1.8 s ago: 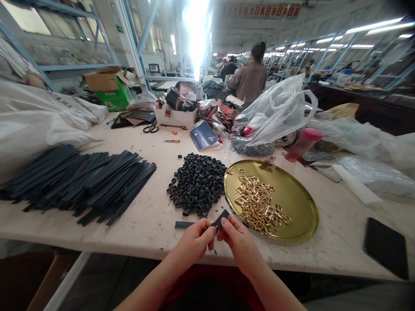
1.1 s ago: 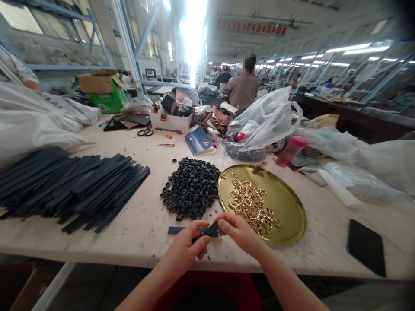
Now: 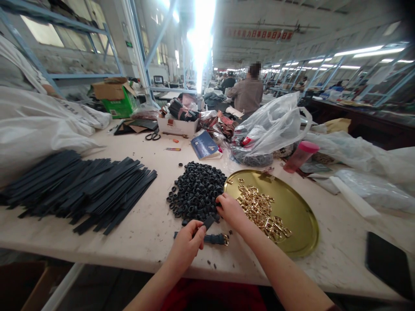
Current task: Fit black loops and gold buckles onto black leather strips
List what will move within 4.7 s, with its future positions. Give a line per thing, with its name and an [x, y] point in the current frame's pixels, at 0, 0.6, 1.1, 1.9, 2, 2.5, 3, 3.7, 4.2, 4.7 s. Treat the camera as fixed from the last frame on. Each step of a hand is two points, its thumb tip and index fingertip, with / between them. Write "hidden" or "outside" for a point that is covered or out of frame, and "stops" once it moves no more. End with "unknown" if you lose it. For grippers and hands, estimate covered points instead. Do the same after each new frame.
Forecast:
black leather strip with gold buckle: [205, 225] [207, 222] [211, 223] [200, 227] [203, 227] [207, 246] [209, 240] [211, 241] [212, 243] [217, 239]
black loop: [218, 205] [216, 214] [218, 216] [211, 261] [210, 261] [225, 235] [219, 236] stops
left hand: [205, 227]/[206, 230] [208, 222]/[207, 230] [210, 225]/[208, 233] [201, 223]/[202, 231] [203, 229]/[203, 236] [206, 247]/[208, 252] [213, 243]/[214, 246] [218, 239]/[220, 244] [218, 245]/[218, 242] [218, 239]/[214, 244]
right hand: [219, 207]/[216, 204] [219, 217]/[214, 210] [220, 213]/[213, 214] [211, 269]/[209, 263] [211, 268]/[208, 265] [227, 232]/[224, 230] [223, 235]/[218, 229] [225, 234]/[217, 232] [223, 235]/[221, 243] [223, 240]/[224, 237]

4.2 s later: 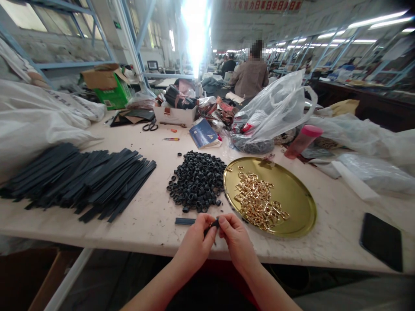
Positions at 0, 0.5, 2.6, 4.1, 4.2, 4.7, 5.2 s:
black leather strip with gold buckle: [210, 226] [215, 223] [210, 183] [211, 190] [210, 188] [212, 187] [216, 200]
black loop: [217, 222] [218, 220] [214, 181] [216, 192] [215, 191] [215, 184] [219, 200]
pink thread snips: [269, 159] [269, 159] [264, 170] [238, 164] [234, 149] [226, 153] [226, 153]
left hand: [216, 228]/[216, 225] [215, 223]/[212, 228] [213, 182]/[213, 189] [216, 185]/[212, 195] [213, 185]/[210, 195] [218, 187]/[218, 189] [214, 205]/[210, 202]
right hand: [221, 219]/[219, 226] [221, 223]/[221, 221] [261, 172]/[254, 174] [238, 158]/[237, 159] [235, 148]/[235, 149] [219, 180]/[216, 181] [229, 192]/[217, 197]

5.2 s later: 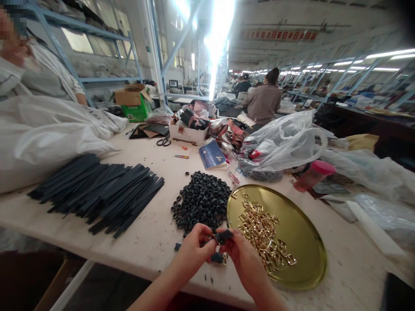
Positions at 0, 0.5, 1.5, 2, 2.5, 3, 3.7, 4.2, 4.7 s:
black leather strip with gold buckle: [219, 237] [190, 264] [207, 280] [209, 283] [209, 282] [205, 286] [205, 279] [206, 281] [185, 247]
black loop: [221, 238] [213, 260] [216, 286] [216, 289] [215, 284] [213, 287] [211, 282] [213, 281] hidden
left hand: [216, 241]/[212, 237] [210, 258]/[206, 257] [213, 288]/[215, 276] [214, 292]/[222, 279] [212, 290]/[205, 306] [211, 292]/[204, 306] [210, 288]/[207, 298] [213, 291]/[216, 303] [182, 231]/[180, 231]
right hand: [232, 231]/[220, 233] [214, 261]/[216, 264] [217, 283]/[215, 284] [221, 282]/[219, 287] [221, 279]/[214, 277] [218, 285]/[211, 279] [216, 278]/[209, 270] [215, 283]/[208, 272] [206, 263]/[204, 252]

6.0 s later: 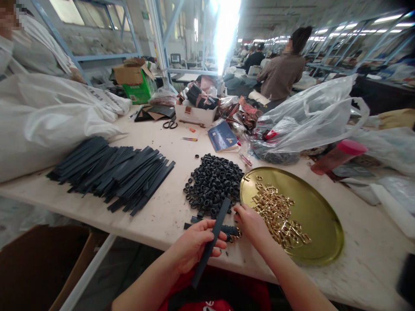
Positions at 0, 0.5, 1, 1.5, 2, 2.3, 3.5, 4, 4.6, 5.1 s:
black leather strip: [212, 242] [203, 202] [210, 210] [211, 219] [200, 221] [203, 222] [226, 260] [226, 228] [224, 227] [222, 222]
black loop: [234, 210] [240, 222] [239, 231] [230, 230] [236, 224] [233, 222] [243, 235] hidden hidden hidden
gold buckle: hidden hidden hidden hidden hidden hidden hidden hidden [255, 205] [237, 228]
left hand: [219, 239]/[222, 227] [211, 205]/[211, 201] [210, 205]/[208, 199] [218, 215]/[215, 213] [209, 216]/[207, 214] [210, 217]/[209, 215] [233, 249]/[238, 237] [226, 230]/[228, 237] [227, 231]/[228, 235] [233, 224]/[230, 226]
right hand: [238, 214]/[235, 213] [241, 221]/[243, 226] [241, 226]/[238, 221] [235, 227]/[235, 221] [237, 224]/[235, 218] [237, 227]/[235, 217] [245, 232]/[242, 232] [255, 211]/[255, 215] [258, 210]/[256, 211] [239, 235]/[239, 239]

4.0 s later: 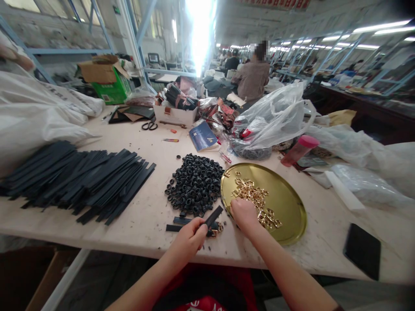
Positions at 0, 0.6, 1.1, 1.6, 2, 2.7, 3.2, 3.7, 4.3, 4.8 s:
black leather strip: [206, 224] [204, 223] [202, 218] [200, 225] [195, 221] [203, 233] stops
gold buckle: hidden [234, 199] [215, 222] [211, 225] [213, 220] [215, 225] [216, 222] [211, 223] [205, 231] [204, 232]
left hand: [206, 226]/[207, 232] [207, 226]/[208, 230] [211, 219]/[209, 222] [209, 227]/[209, 231] [200, 224]/[201, 233] [204, 240]/[204, 247] [202, 237]/[202, 244] [205, 235]/[206, 243] [210, 237]/[206, 244] [208, 234]/[206, 246]
right hand: [234, 205]/[234, 209] [237, 204]/[235, 205] [216, 229]/[217, 232] [207, 226]/[203, 225] [213, 215]/[212, 211] [217, 212]/[216, 213] [217, 214]/[216, 214] [216, 217]/[212, 217] [211, 232]/[209, 232] [212, 232]/[209, 232]

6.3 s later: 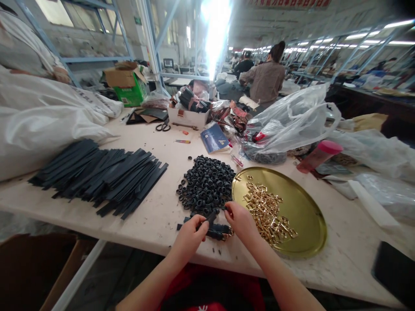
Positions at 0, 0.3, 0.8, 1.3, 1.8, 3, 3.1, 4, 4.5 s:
black leather strip: [207, 220] [210, 221] [214, 226] [217, 229] [215, 223] [215, 236] [216, 235] [220, 250] [220, 250]
black loop: [225, 208] [221, 214] [220, 225] [227, 227] [222, 219] [223, 242] [225, 242] [223, 250] [222, 250]
left hand: [207, 222]/[208, 226] [214, 218]/[214, 225] [218, 229]/[220, 235] [222, 231]/[221, 238] [220, 223]/[221, 231] [222, 239]/[217, 238] [222, 239]/[219, 240] [222, 251]/[221, 251] [220, 257]/[221, 252]
right hand: [226, 213]/[222, 212] [225, 217]/[218, 210] [222, 225]/[216, 215] [230, 213]/[228, 205] [229, 212]/[222, 213] [226, 238]/[224, 242] [226, 236]/[225, 240] [225, 246]/[225, 248] [226, 245]/[225, 248]

